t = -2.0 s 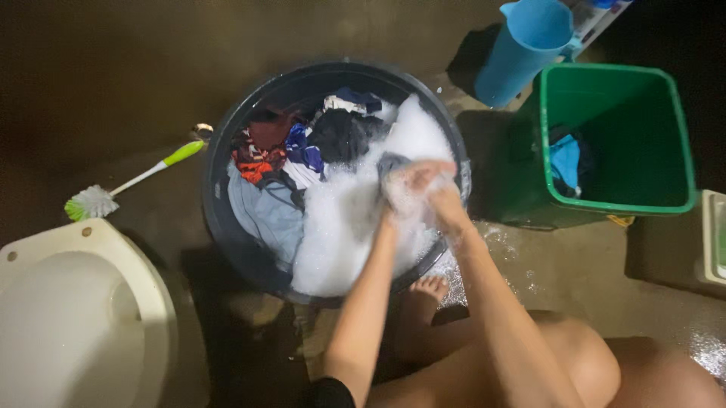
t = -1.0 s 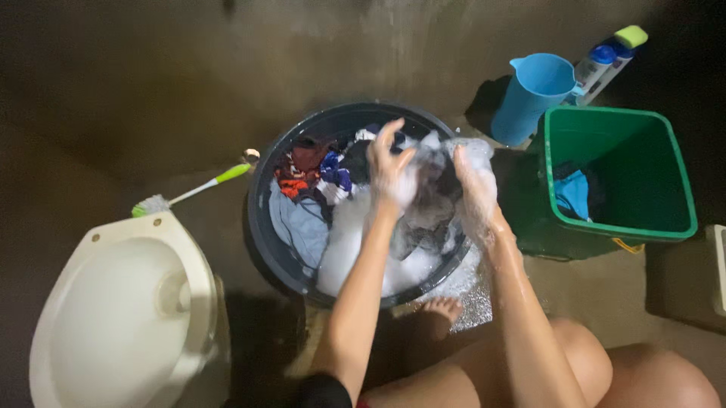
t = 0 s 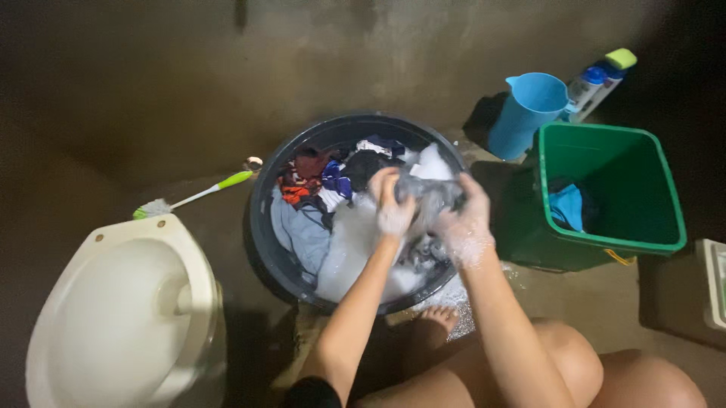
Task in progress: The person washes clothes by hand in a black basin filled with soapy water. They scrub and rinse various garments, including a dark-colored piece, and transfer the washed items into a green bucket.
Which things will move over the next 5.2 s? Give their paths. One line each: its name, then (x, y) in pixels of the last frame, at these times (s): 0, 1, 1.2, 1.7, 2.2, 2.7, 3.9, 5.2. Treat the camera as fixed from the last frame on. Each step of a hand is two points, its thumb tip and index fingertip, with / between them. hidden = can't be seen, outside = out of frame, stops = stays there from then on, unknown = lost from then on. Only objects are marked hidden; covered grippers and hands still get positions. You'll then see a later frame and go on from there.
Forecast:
dark gray garment: (430, 206) (424, 190) (425, 217) (440, 206) (447, 197) (434, 215) (440, 195) (443, 204)
left hand: (414, 191)/(411, 181) (401, 205)/(395, 190) (466, 206)/(456, 181) (441, 193)/(426, 171) (403, 210)/(395, 197) (422, 189)/(418, 183) (457, 169)/(441, 152) (449, 203)/(444, 186)
right hand: (459, 179)/(444, 178) (471, 147)/(456, 148) (442, 180)/(433, 181) (455, 188)/(463, 175) (505, 160)/(486, 164) (447, 184)/(440, 185) (441, 179)/(434, 177) (432, 224)/(430, 208)

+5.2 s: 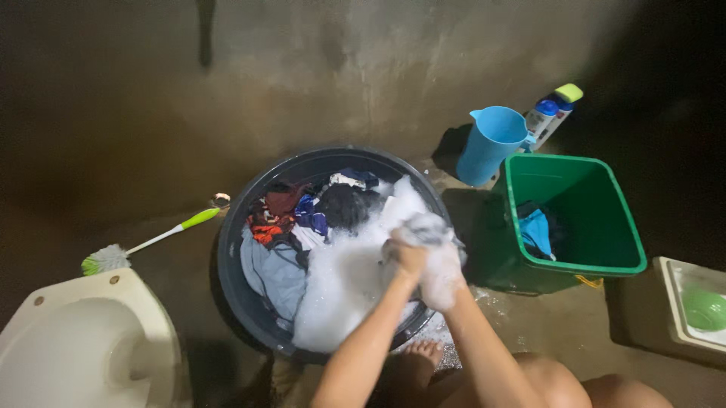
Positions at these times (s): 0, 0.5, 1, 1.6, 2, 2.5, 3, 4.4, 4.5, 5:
dark gray garment: (424, 236) (422, 252) (421, 234) (409, 233) (421, 223) (427, 227) (412, 241) (439, 241) (440, 234) (414, 239)
left hand: (430, 235)/(425, 218) (418, 240)/(409, 222) (394, 249)/(389, 234) (400, 185)/(408, 200) (432, 211)/(423, 192) (394, 240)/(391, 215) (411, 207)/(401, 193) (480, 212)/(468, 190) (469, 231)/(460, 184) (402, 228)/(393, 203)
right hand: (414, 256)/(412, 239) (413, 260)/(412, 257) (465, 188)/(456, 189) (409, 222)/(409, 211) (398, 228)/(409, 209) (453, 199)/(437, 200) (428, 211)/(417, 211) (423, 230)/(426, 216) (422, 223)/(424, 212) (457, 199)/(439, 200)

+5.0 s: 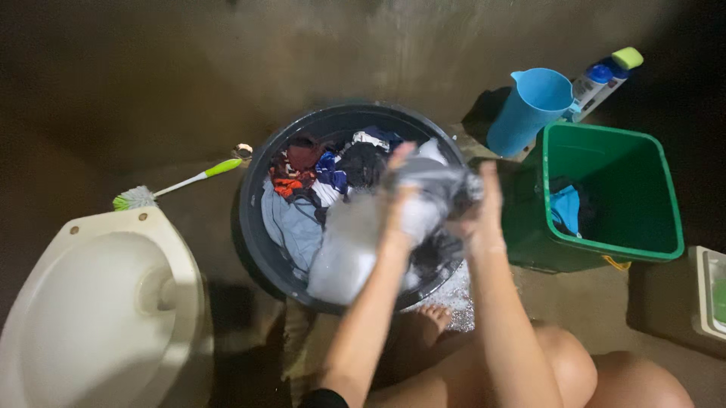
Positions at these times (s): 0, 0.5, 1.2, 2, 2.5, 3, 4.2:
dark gray garment: (436, 204) (435, 214) (455, 210) (448, 210) (446, 196) (439, 198) (477, 179)
left hand: (425, 190)/(417, 165) (426, 180)/(414, 163) (478, 154)/(485, 160) (453, 196)/(459, 199) (375, 173)/(365, 159) (409, 189)/(401, 174) (452, 206)/(445, 171)
right hand: (486, 166)/(466, 166) (469, 172)/(456, 181) (462, 213)/(458, 207) (486, 156)/(470, 158) (490, 185)/(485, 186) (517, 162)/(498, 162) (488, 159)/(481, 153)

